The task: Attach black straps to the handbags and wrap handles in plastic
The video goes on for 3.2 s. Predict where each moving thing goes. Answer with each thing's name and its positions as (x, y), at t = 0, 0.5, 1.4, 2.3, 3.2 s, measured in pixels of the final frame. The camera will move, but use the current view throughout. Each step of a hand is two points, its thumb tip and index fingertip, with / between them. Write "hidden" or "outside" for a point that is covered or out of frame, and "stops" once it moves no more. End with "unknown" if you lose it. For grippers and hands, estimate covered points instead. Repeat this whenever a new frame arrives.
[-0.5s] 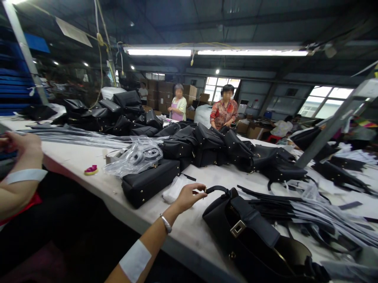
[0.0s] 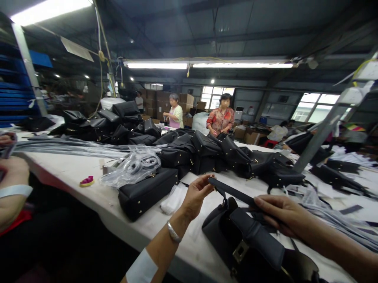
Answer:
black handbag with gold clasp: (254, 248) (258, 253) (271, 268) (267, 261) (267, 265)
black strap in clear plastic sleeve: (260, 206) (263, 208) (247, 181) (325, 201) (324, 208)
left hand: (215, 183)/(215, 177) (219, 185)/(219, 177) (262, 197)/(258, 193) (276, 215)/(278, 212) (281, 211)/(283, 208)
right hand: (252, 199)/(255, 214) (249, 197)/(253, 212) (246, 182)/(236, 178) (282, 201)/(273, 198) (298, 201)/(291, 200)

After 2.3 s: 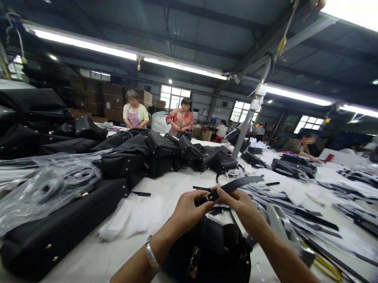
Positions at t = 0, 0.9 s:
right hand: (217, 190)/(212, 188) (228, 186)/(224, 186)

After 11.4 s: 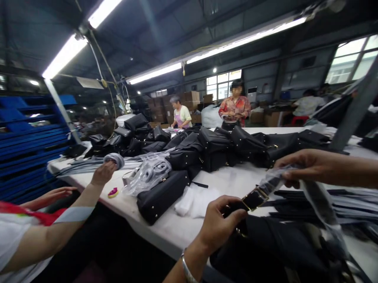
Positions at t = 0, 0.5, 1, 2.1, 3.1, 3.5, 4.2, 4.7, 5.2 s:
black handbag with gold clasp: (269, 253) (275, 250) (281, 256) (276, 254) (257, 255) (254, 256) (255, 255) (255, 256) (254, 253)
black strap in clear plastic sleeve: (298, 175) (292, 180) (314, 195) (286, 191) (286, 183) (284, 186) (288, 184) (288, 177) (289, 176)
left hand: (245, 211)/(244, 204) (248, 199)/(252, 204) (257, 208)/(254, 221) (240, 196)/(239, 211) (259, 208)/(258, 221) (263, 210)/(261, 221) (256, 204)/(263, 202) (262, 200)/(262, 203) (252, 214)/(254, 214)
right hand: (277, 173)/(281, 183) (262, 178)/(257, 178) (266, 189)/(276, 200) (323, 201)/(309, 206) (269, 195)/(249, 192) (264, 206)/(251, 194) (255, 215)/(250, 192) stops

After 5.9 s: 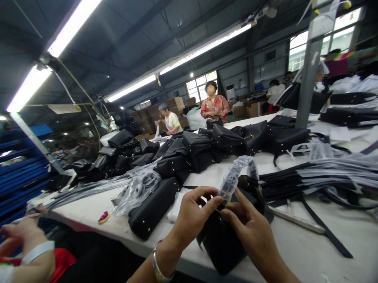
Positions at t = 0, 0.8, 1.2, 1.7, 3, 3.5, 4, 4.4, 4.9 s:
black handbag with gold clasp: (227, 240) (235, 232) (234, 235) (231, 236) (225, 233) (221, 235) stops
black strap in clear plastic sleeve: (242, 161) (235, 158) (236, 160) (226, 160) (226, 165) (219, 164) (216, 169) (219, 168) (222, 170)
left hand: (222, 196)/(221, 194) (225, 198)/(229, 198) (225, 184)/(228, 183) (214, 194)/(217, 192) (202, 219)/(203, 214) (204, 224)/(205, 220) (205, 224)/(206, 220) (205, 228)/(208, 225) (207, 228)/(209, 224)
right hand: (221, 209)/(228, 185) (221, 203)/(213, 200) (217, 207)/(214, 206) (215, 213)/(212, 199) (230, 224)/(225, 212) (213, 224)/(214, 213) (208, 222)/(212, 224) (211, 221)/(214, 221) (212, 225)/(218, 227)

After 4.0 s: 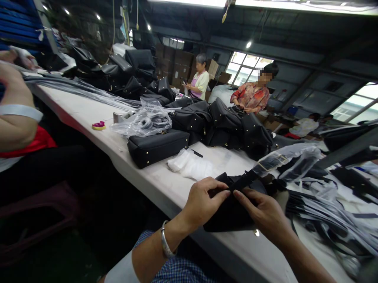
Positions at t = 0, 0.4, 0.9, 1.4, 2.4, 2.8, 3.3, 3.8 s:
black handbag with gold clasp: (236, 206) (236, 206) (236, 208) (237, 209) (277, 225) (276, 226) (264, 221) (252, 210)
black strap in clear plastic sleeve: (292, 151) (295, 152) (298, 156) (300, 166) (323, 158) (337, 166) (314, 156) (285, 150)
left hand: (230, 191)/(231, 189) (227, 194)/(227, 193) (230, 196)/(229, 193) (231, 198)/(225, 197) (300, 168)/(289, 179) (272, 180)/(263, 194) (304, 176)/(281, 176) (278, 173)/(265, 175)
right hand: (233, 192)/(228, 194) (234, 192)/(229, 193) (234, 196)/(233, 200) (235, 201)/(235, 204) (313, 179)/(281, 171) (319, 177)/(280, 163) (305, 167)/(310, 157) (280, 168)/(271, 172)

